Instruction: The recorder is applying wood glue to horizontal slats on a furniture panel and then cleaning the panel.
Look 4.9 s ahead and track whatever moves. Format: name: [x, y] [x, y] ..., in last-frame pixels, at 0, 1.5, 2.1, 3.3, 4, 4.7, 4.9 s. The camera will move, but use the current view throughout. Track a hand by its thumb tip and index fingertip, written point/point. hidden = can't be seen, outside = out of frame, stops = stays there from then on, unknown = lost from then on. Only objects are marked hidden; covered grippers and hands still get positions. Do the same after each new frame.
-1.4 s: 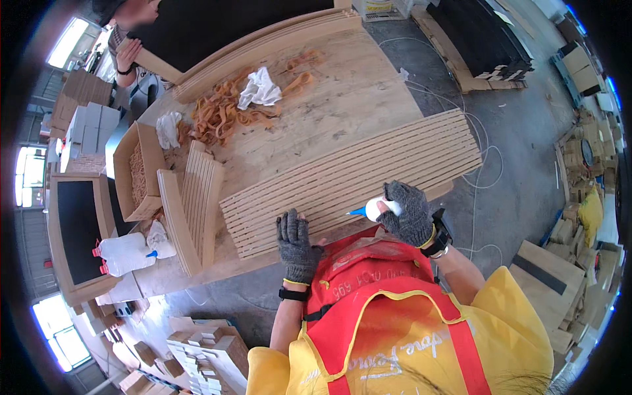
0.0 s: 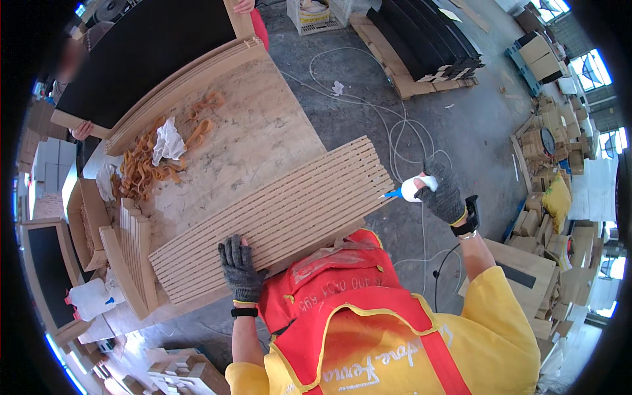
white glue bottle with blue nozzle: [414, 189] [419, 183] [417, 186] [212, 261] [180, 296] [193, 294] [192, 296]
right hand: [416, 185]/[424, 167] [421, 178]/[429, 168] [418, 183]/[425, 167] [219, 260]/[233, 247] [179, 299]/[189, 284] [191, 293]/[199, 283] [192, 297]/[196, 285]

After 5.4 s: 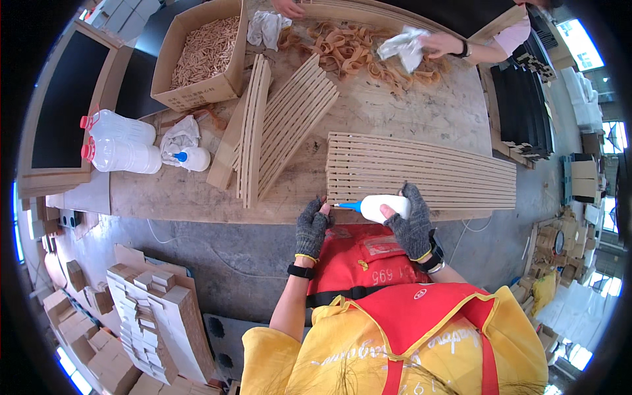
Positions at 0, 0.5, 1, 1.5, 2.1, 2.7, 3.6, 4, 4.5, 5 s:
white glue bottle with blue nozzle: [380, 207] [377, 209] [374, 210] [389, 212] [390, 210] [388, 214] [409, 200] [433, 194] [475, 204] [501, 203]
left hand: [326, 205]/[326, 199] [327, 204]/[325, 199] [326, 204]/[325, 198] [326, 205]/[325, 199] [326, 204]/[324, 198] [322, 206]/[321, 201] [423, 185]/[425, 167] [441, 192]/[450, 179] [429, 185]/[437, 171] [414, 185]/[422, 169]
right hand: [382, 209]/[401, 189] [377, 213]/[397, 192] [374, 212]/[391, 195] [391, 211]/[409, 196] [391, 211]/[410, 193] [388, 215]/[410, 196] [404, 207]/[415, 188] [425, 202]/[432, 185] [476, 205]/[480, 190] [502, 203]/[504, 191]

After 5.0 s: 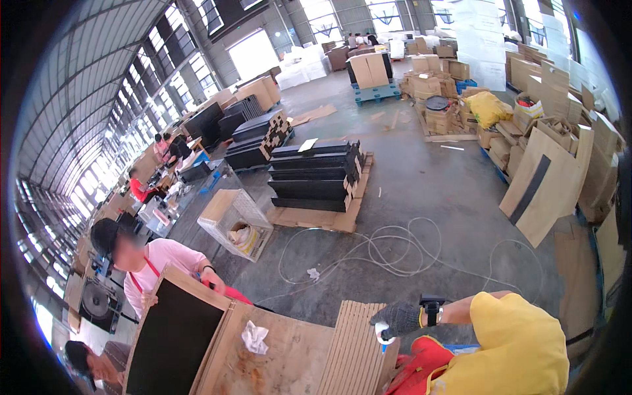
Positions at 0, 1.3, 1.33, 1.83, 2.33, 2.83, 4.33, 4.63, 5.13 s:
white glue bottle with blue nozzle: [383, 334] [393, 297] [391, 297] [391, 299] [394, 287] [393, 285] hidden [368, 317] [354, 373]
right hand: [382, 337]/[371, 324] [397, 296]/[392, 281] [397, 296]/[391, 281] [398, 299]/[392, 284] [397, 286]/[394, 270] [396, 283]/[392, 268] [398, 327]/[378, 324] [373, 317]/[366, 306] [357, 357]/[349, 370]

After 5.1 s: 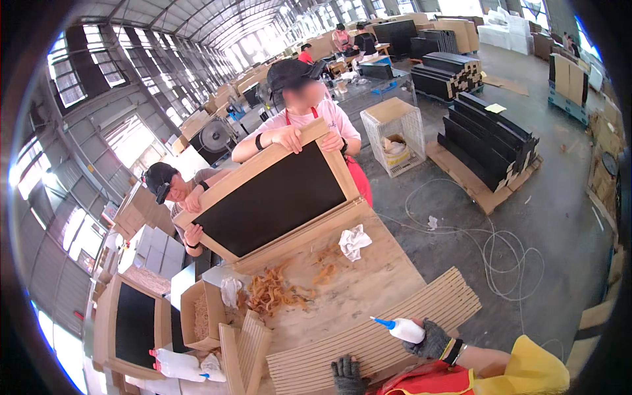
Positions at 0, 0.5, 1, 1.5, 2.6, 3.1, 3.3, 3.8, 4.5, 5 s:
white glue bottle with blue nozzle: [405, 330] [371, 349] [343, 375] [286, 392] [251, 360] [264, 382] [269, 386] [261, 383] stops
set of long grooved wooden slats: [375, 341] [375, 341] [375, 341] [375, 341] [375, 341] [375, 341] [375, 341] [379, 348] [373, 339] [359, 326]
left hand: [373, 377]/[355, 358] [359, 374]/[345, 353] [358, 379]/[347, 365] outside/[298, 386] [268, 367]/[254, 359] [279, 385]/[268, 382] [281, 389]/[268, 388] outside/[284, 389] [329, 382]/[314, 358] [260, 381]/[249, 369]
right hand: [417, 319]/[401, 324] [383, 338]/[372, 344] [355, 365]/[352, 370] [372, 352]/[374, 346] [377, 371]/[364, 355] [380, 367]/[365, 352] [374, 369]/[362, 352] [382, 370]/[367, 353] [392, 354]/[370, 341] [379, 348]/[357, 325]

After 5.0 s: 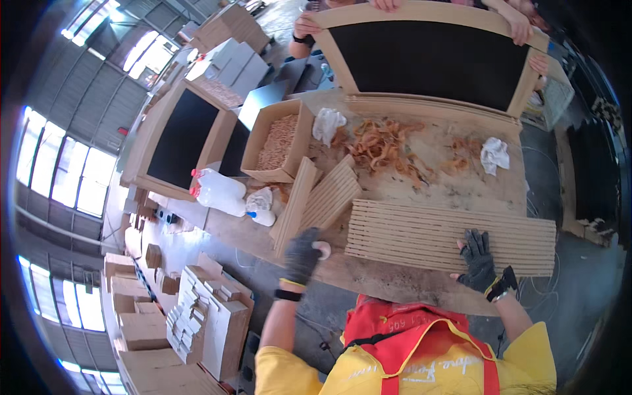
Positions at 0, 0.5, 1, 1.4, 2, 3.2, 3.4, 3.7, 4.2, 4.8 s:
handful of small wooden dowels: hidden hidden hidden hidden [318, 230] [350, 262] [351, 258] [353, 260] [353, 258] [368, 262]
left hand: [321, 250]/[316, 231] [218, 171]/[217, 169] [282, 165]/[277, 157] [258, 153]/[258, 156] [318, 213]/[322, 220] [351, 249]/[358, 259] [351, 245]/[359, 255] [353, 246]/[359, 256] [352, 244]/[360, 255] [369, 253]/[374, 263]
right hand: [456, 277]/[459, 242] [415, 239]/[425, 216] [411, 236]/[422, 217] [410, 234]/[421, 215] [376, 226]/[378, 216] [370, 200]/[375, 197] [369, 199]/[374, 198] [376, 195]/[375, 201] [418, 196]/[414, 206] [402, 247]/[404, 240]

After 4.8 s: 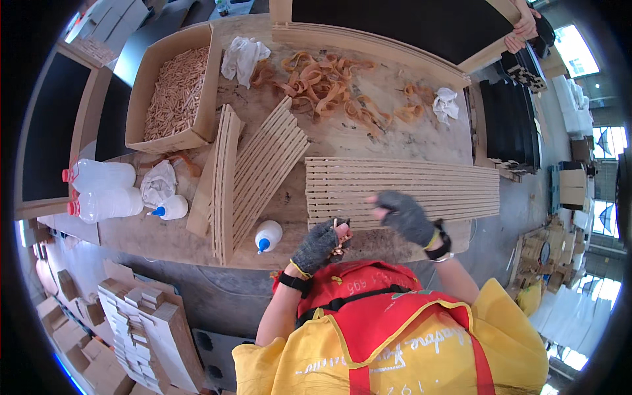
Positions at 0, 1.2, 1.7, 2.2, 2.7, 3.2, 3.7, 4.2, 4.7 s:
handful of small wooden dowels: [341, 237] [327, 234] [314, 223] [317, 221] [318, 223] [315, 222] [316, 224] [315, 224] [304, 222]
left hand: [342, 226]/[347, 235] [324, 216]/[333, 227] [306, 205]/[318, 211] [309, 203]/[319, 212] [312, 205]/[321, 213] [307, 204]/[316, 213] [308, 203]/[318, 209] [305, 203]/[314, 213] [292, 202]/[303, 210]
right hand: [380, 212]/[378, 202] [318, 166]/[317, 159] [318, 218]/[319, 205] [333, 164]/[339, 162] [330, 162]/[334, 159] [324, 176]/[322, 170] [319, 192]/[323, 190] [319, 168]/[320, 162] [322, 217]/[323, 209]

